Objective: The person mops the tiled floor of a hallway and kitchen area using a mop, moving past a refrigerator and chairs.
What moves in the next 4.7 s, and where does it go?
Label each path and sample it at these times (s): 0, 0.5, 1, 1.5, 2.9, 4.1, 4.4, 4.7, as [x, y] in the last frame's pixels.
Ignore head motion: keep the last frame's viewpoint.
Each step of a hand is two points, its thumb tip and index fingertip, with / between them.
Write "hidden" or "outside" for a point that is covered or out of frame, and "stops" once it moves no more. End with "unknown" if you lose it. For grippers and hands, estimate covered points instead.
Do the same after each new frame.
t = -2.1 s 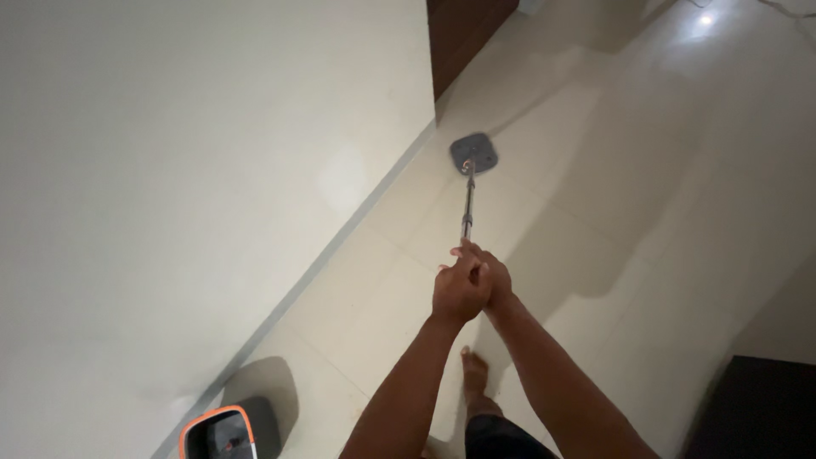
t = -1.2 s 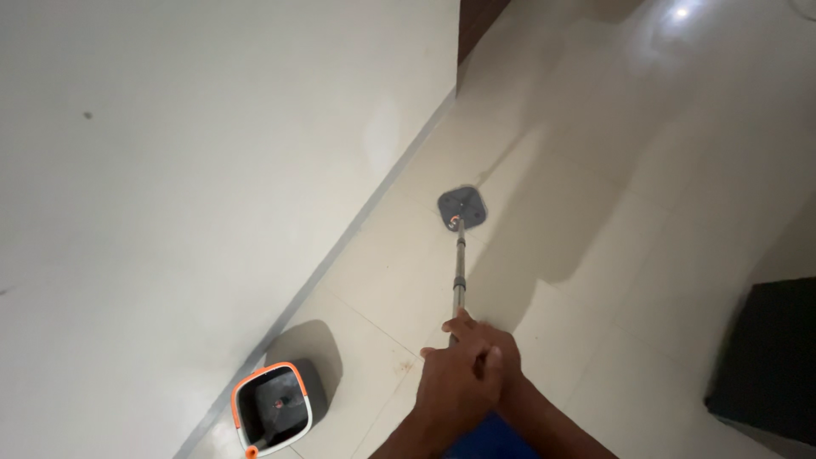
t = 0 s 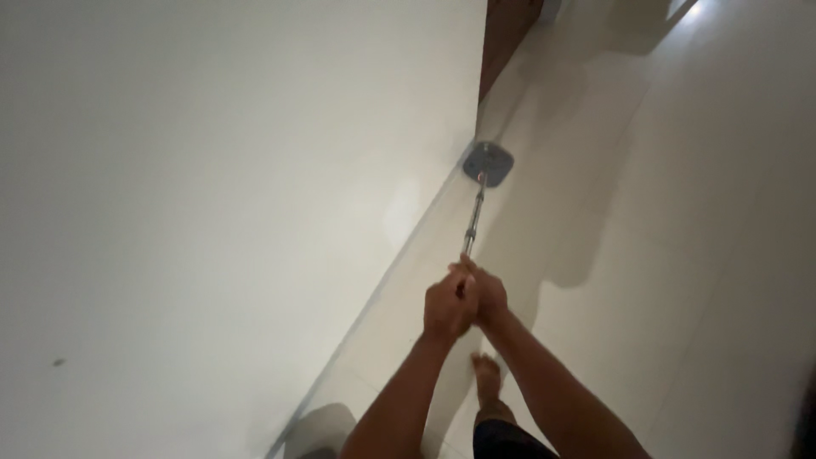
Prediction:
flat mop with gray head and metal handle: [476, 214] [461, 214] [466, 207] [476, 216] [482, 229] [490, 236] [491, 237] [490, 246]
left hand: [471, 280]/[466, 289] [457, 290]/[448, 304] [453, 276]/[451, 287] [444, 276]/[443, 292] [451, 322]/[456, 326] [475, 323]/[481, 333] [466, 323]/[470, 332] [469, 331]/[468, 342]
right hand: [447, 277]/[453, 264] [437, 301]/[439, 280] [424, 287]/[432, 285] [433, 291]/[439, 282] [436, 299]/[448, 303] [460, 301]/[471, 302] [455, 307]/[463, 300] [450, 316]/[459, 306]

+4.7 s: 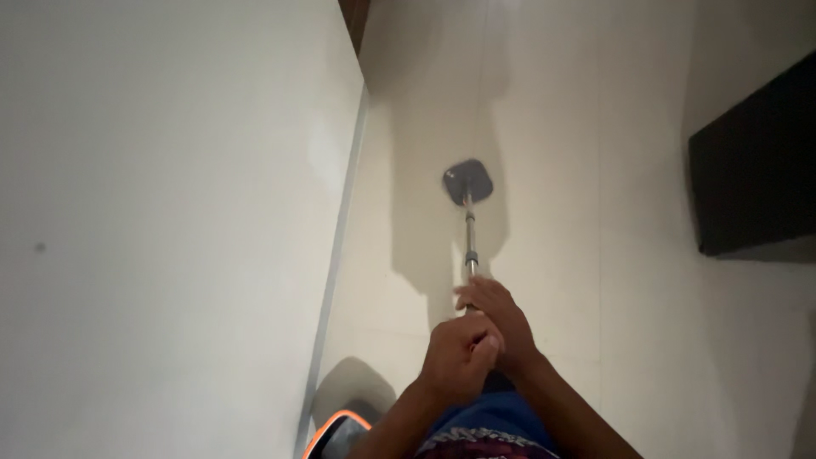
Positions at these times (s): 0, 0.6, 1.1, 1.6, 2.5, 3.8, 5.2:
flat mop with gray head and metal handle: [471, 235] [474, 240] [487, 185] [485, 194] [480, 269] [523, 226] [578, 194]
left hand: [492, 340]/[494, 349] [490, 331]/[492, 331] [481, 280]/[478, 276] [503, 290]/[496, 269] [463, 400]/[472, 386] [534, 334]/[544, 314] [557, 299]/[579, 286]
right hand: [460, 322]/[464, 306] [446, 332]/[448, 326] [453, 283]/[456, 280] [464, 277]/[469, 273] [449, 345]/[452, 337] [495, 318]/[501, 305] [527, 274]/[536, 263]

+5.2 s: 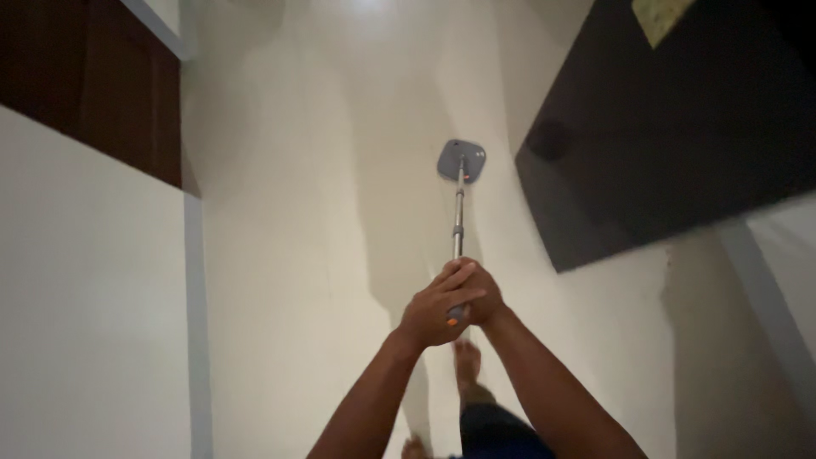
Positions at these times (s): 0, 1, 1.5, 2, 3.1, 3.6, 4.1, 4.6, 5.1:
flat mop with gray head and metal handle: [459, 212] [486, 206] [480, 185] [515, 121] [520, 214] [533, 229] [514, 154] [503, 168] [465, 237]
left hand: [467, 309]/[481, 292] [491, 277]/[506, 265] [497, 251]/[510, 240] [531, 183]/[540, 173] [519, 341]/[525, 330] [539, 349]/[538, 352] [540, 274]/[540, 260] [527, 279]/[529, 261] [514, 358]/[510, 343]
right hand: [436, 294]/[441, 281] [465, 245]/[472, 250] [453, 222]/[459, 227] [496, 179]/[502, 184] [494, 309]/[513, 306] [516, 311]/[520, 312] [514, 216]/[505, 205] [494, 245]/[499, 231] [471, 321]/[482, 313]

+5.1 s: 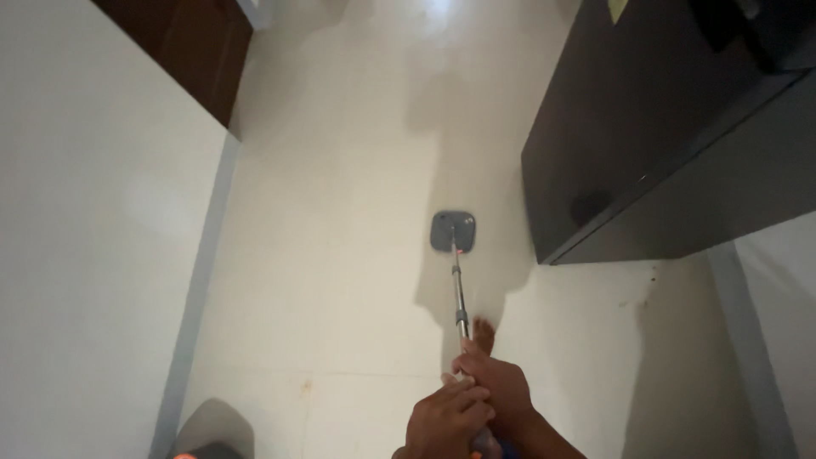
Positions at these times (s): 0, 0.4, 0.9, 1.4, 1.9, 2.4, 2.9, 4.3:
flat mop with gray head and metal handle: [459, 288] [446, 271] [432, 210] [425, 259] [401, 317] [381, 290] [368, 238] [334, 272]
left hand: [483, 427]/[483, 411] [473, 402]/[469, 385] [455, 327]/[454, 306] [451, 375]/[448, 353] [462, 445]/[454, 423] [436, 419]/[430, 402] [415, 359]/[413, 339] [376, 386]/[371, 369]
right hand: [448, 378]/[460, 370] [442, 352]/[450, 348] [431, 278]/[429, 266] [418, 330]/[425, 307] [415, 401]/[413, 381] [398, 368]/[397, 361] [396, 316]/[394, 296] [334, 355]/[341, 353]

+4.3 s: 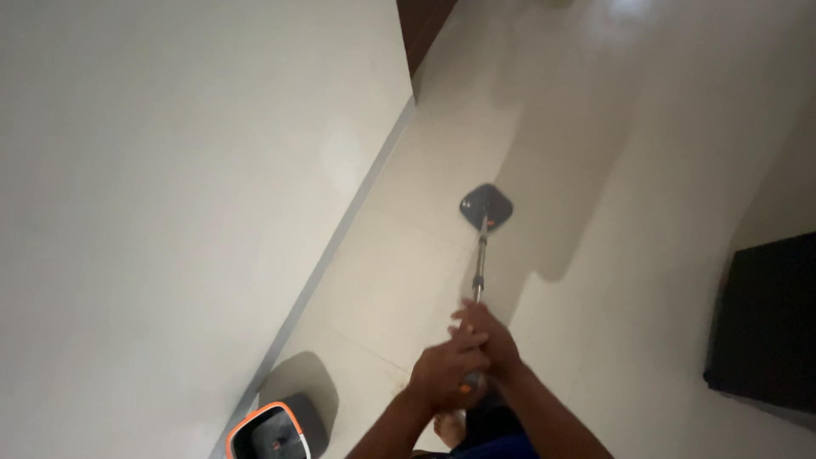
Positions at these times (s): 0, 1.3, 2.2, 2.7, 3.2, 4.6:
flat mop with gray head and metal handle: [481, 258] [468, 268] [466, 242] [475, 256] [469, 288] [454, 294]
left hand: [481, 381]/[482, 363] [474, 393]/[472, 371] [471, 348]/[484, 326] [477, 341]/[474, 313] [491, 384]/[487, 374] [477, 393]/[470, 389]
right hand: [452, 332]/[458, 335] [451, 332]/[447, 326] [445, 318]/[444, 318] [449, 305]/[449, 307] [452, 354]/[432, 337] [423, 349]/[429, 329]

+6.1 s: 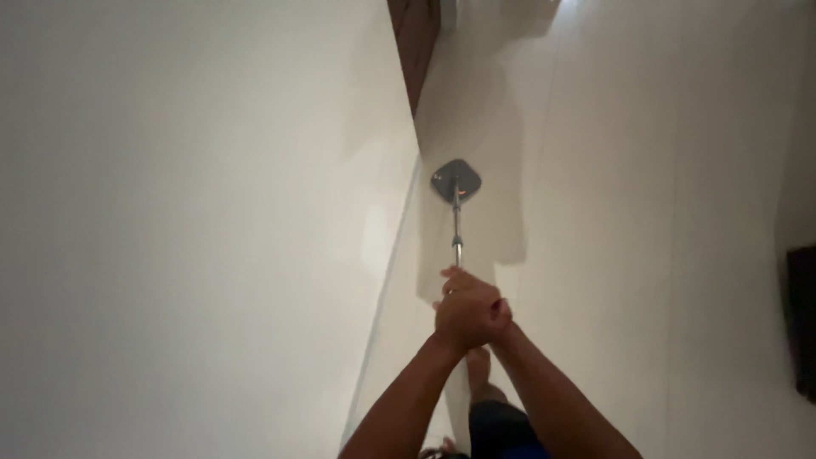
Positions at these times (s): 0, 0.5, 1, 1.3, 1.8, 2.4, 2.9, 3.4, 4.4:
flat mop with gray head and metal handle: [458, 224] [467, 233] [466, 237] [460, 238] [466, 223] [466, 225] [458, 249] [470, 242] [500, 242]
left hand: [505, 304]/[495, 308] [509, 309]/[504, 309] [500, 303]/[498, 299] [492, 304]/[490, 300] [490, 299]/[479, 309] [490, 305]/[485, 299] [469, 343]/[468, 341] [496, 327]/[489, 332] [509, 318]/[505, 327]
right hand: [447, 299]/[449, 277] [449, 320]/[454, 294] [480, 285]/[447, 295] [489, 285]/[450, 304] [438, 308]/[438, 308] [453, 294]/[459, 295] [435, 326]/[441, 323] [445, 311]/[456, 311] [472, 312]/[478, 315]

